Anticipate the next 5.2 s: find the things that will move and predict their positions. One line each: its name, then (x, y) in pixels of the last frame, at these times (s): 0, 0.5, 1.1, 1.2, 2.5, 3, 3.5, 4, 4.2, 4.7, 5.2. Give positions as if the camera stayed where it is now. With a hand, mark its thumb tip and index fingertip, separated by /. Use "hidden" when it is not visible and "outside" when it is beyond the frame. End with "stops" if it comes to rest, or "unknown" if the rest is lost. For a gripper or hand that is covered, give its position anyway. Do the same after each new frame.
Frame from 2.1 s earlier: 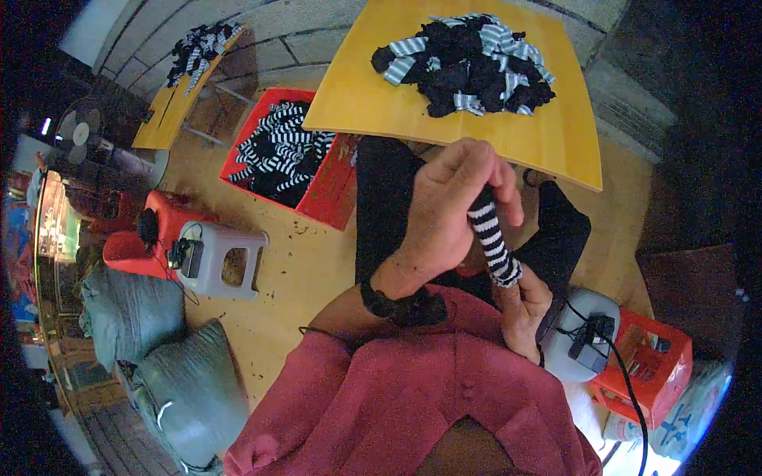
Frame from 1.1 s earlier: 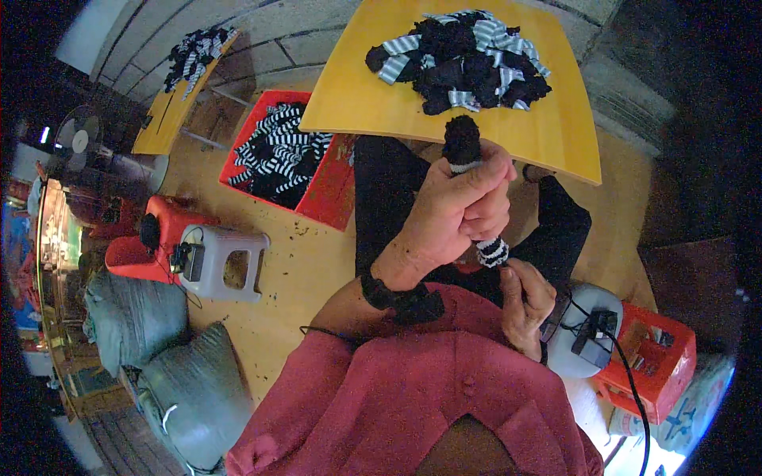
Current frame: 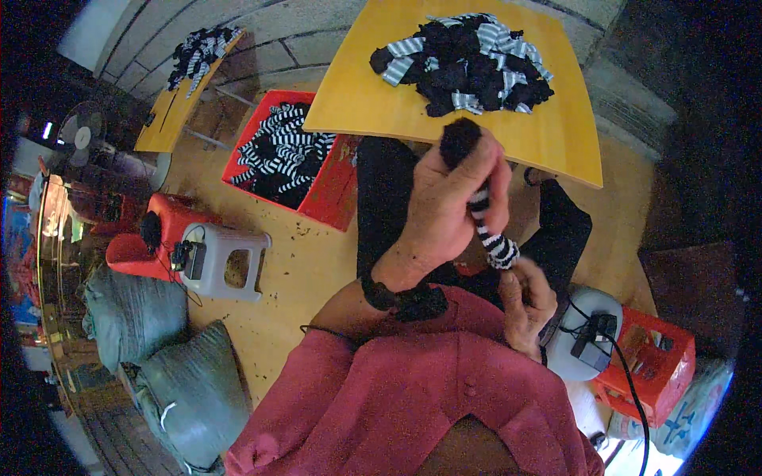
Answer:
black-and-white striped knit sock: (479, 198) (490, 208) (493, 201) (492, 201) (484, 211) (463, 194) (475, 191) (495, 199) (497, 198) (497, 206) (490, 202)
left hand: (475, 139)/(495, 152) (519, 203)/(526, 201) (504, 186)/(515, 181) (503, 189)/(515, 184) (458, 169)/(478, 147) (421, 150)/(457, 139) (449, 162)/(473, 138) (479, 184)/(501, 167) (487, 178)/(504, 159) (510, 180)/(502, 222) (504, 191)/(505, 221)
right hand: (507, 277)/(512, 262) (499, 266)/(503, 239) (509, 264)/(512, 246) (507, 263)/(510, 245) (515, 263)/(524, 239) (507, 272)/(518, 249) (502, 271)/(510, 251) (504, 254)/(506, 233) (504, 249)/(509, 228) (515, 260)/(529, 237) (503, 269)/(491, 243)

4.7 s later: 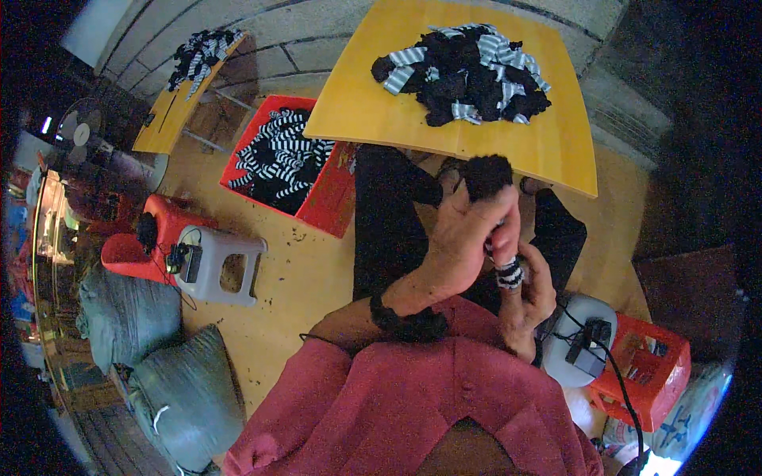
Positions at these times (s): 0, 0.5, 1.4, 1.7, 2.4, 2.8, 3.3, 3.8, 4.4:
black-and-white striped knit sock: (494, 214) (488, 210) (488, 234) (491, 224) (499, 222) (488, 216) (490, 214) (495, 234) (500, 231)
left hand: (507, 189)/(500, 231) (502, 201)/(502, 230) (498, 231)/(490, 175) (502, 234)/(502, 181) (486, 193)/(472, 154) (460, 170)/(442, 147) (483, 182)/(488, 159) (494, 204)/(508, 184) (521, 206)/(538, 208)
right hand: (511, 267)/(525, 245) (499, 275)/(487, 251) (506, 278)/(513, 257) (502, 284)/(497, 255) (508, 288)/(523, 257) (511, 290)/(518, 261) (505, 292)/(509, 262) (504, 289)/(507, 254) (516, 283)/(527, 250)

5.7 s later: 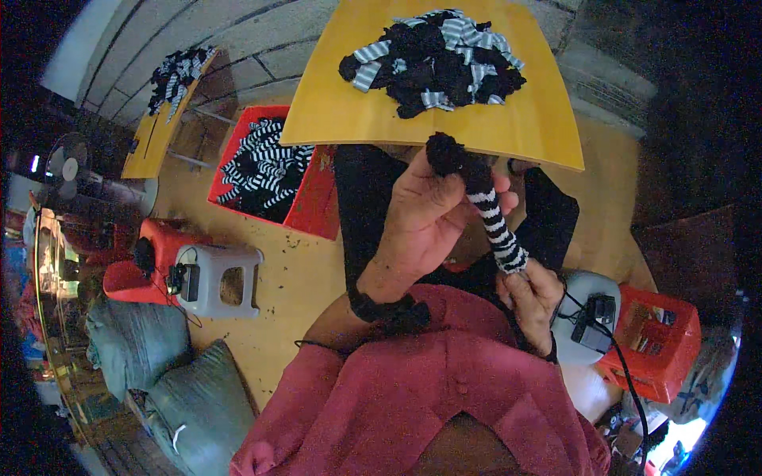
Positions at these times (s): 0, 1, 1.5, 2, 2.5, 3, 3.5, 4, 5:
black-and-white striped knit sock: (485, 202) (481, 202) (528, 213) (512, 220) (519, 233) (513, 240) (515, 241) (521, 237) (500, 219)
left hand: (453, 177)/(469, 155) (446, 158)/(470, 148) (503, 175)/(522, 158) (498, 181)/(506, 144) (500, 200)/(511, 156) (490, 198)/(489, 179) (492, 202)/(497, 170) (479, 207)/(476, 188) (487, 184)/(512, 187)
right hand: (510, 273)/(502, 267) (507, 273)/(500, 262) (538, 288)/(522, 289) (528, 287)/(520, 283) (532, 296)/(519, 288) (531, 296)/(523, 296) (529, 294)/(525, 295) (530, 298)/(526, 286) (518, 277)/(511, 278)

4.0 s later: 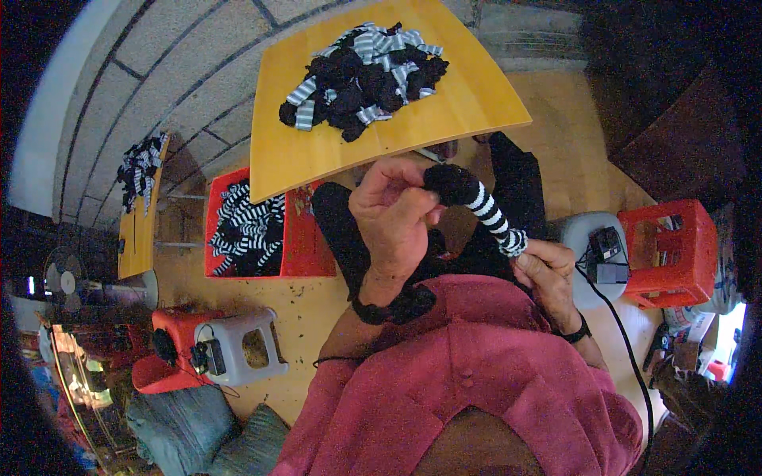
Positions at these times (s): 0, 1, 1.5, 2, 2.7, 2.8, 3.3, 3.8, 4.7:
black-and-white striped knit sock: (483, 206) (457, 197) (398, 185) (429, 193) (452, 199) (450, 203) (446, 199) (451, 212) (461, 214)
thin black rod: hidden hidden (488, 121) (469, 89) (479, 97) stops
left hand: (428, 194)/(418, 179) (428, 171)/(452, 164) (378, 152)/(403, 146) (433, 178)/(427, 157) (460, 187)/(449, 166) (462, 190)/(450, 169) (467, 206)/(461, 182) (479, 215)/(476, 191) (485, 226)/(473, 195)
right hand: (520, 258)/(512, 250) (499, 244)/(493, 247) (511, 151)/(511, 140) (475, 100)/(475, 90) (482, 175)/(479, 178) (486, 183)/(483, 181) (500, 198)/(500, 188) (501, 208)/(500, 199) (508, 193)/(497, 188)

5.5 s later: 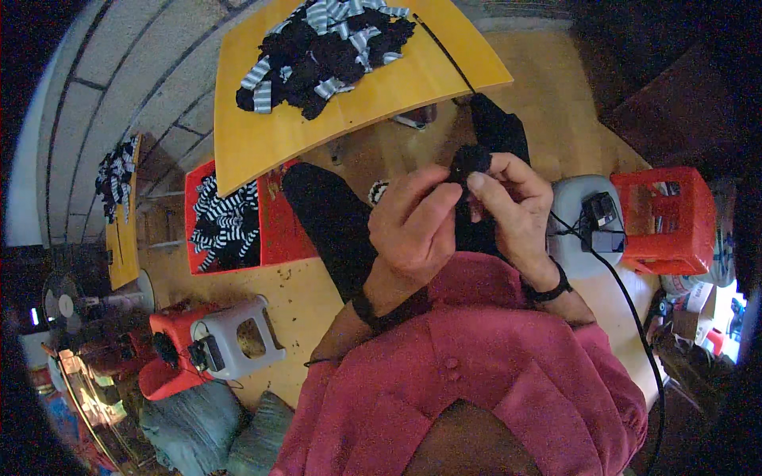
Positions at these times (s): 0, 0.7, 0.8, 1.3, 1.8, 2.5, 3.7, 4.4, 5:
black-and-white striped knit sock: (458, 181) (462, 225) (470, 236) (470, 210) (473, 182) (473, 192) (456, 186) (471, 206) (481, 228)
left hand: (446, 198)/(452, 186) (452, 182)/(450, 170) (454, 180)/(452, 170) (464, 191)/(463, 171) (460, 183)/(455, 170) (463, 188)/(461, 176) (455, 186)/(447, 161) (472, 186)/(457, 151) (467, 193)/(465, 169)
right hand: (474, 179)/(475, 177) (487, 183)/(488, 180) (489, 182)/(484, 179) (491, 185)/(488, 173) (483, 192)/(492, 184) (485, 176)/(484, 174) (482, 181)/(481, 175) (489, 188)/(491, 186) (504, 186)/(499, 185)

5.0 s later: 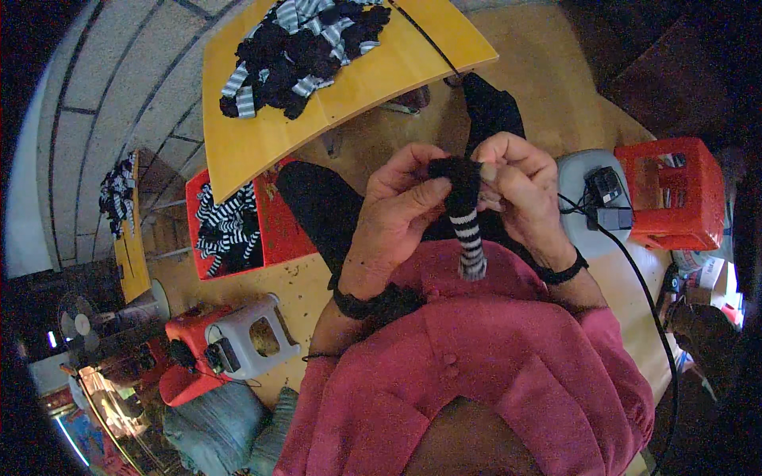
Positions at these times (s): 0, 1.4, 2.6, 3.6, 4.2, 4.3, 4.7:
black-and-white striped knit sock: (464, 218) (441, 198) (288, 150) (297, 150) (357, 188) (354, 190) (265, 229)
thin black rod: (432, 44) (432, 44) (392, 181) (432, 186) (438, 202) (439, 205) (443, 218)
left hand: (446, 182)/(443, 157) (446, 177)/(455, 166) (255, 134)/(272, 125) (224, 138)/(257, 90) (261, 180)/(306, 153) (258, 178)/(304, 147) (158, 192)/(188, 160)
right hand: (487, 171)/(481, 170) (475, 143)/(468, 142) (481, 209)/(477, 196) (463, 203)/(453, 187) (451, 223)/(444, 215) (450, 227)/(441, 219) (470, 226)/(462, 212)

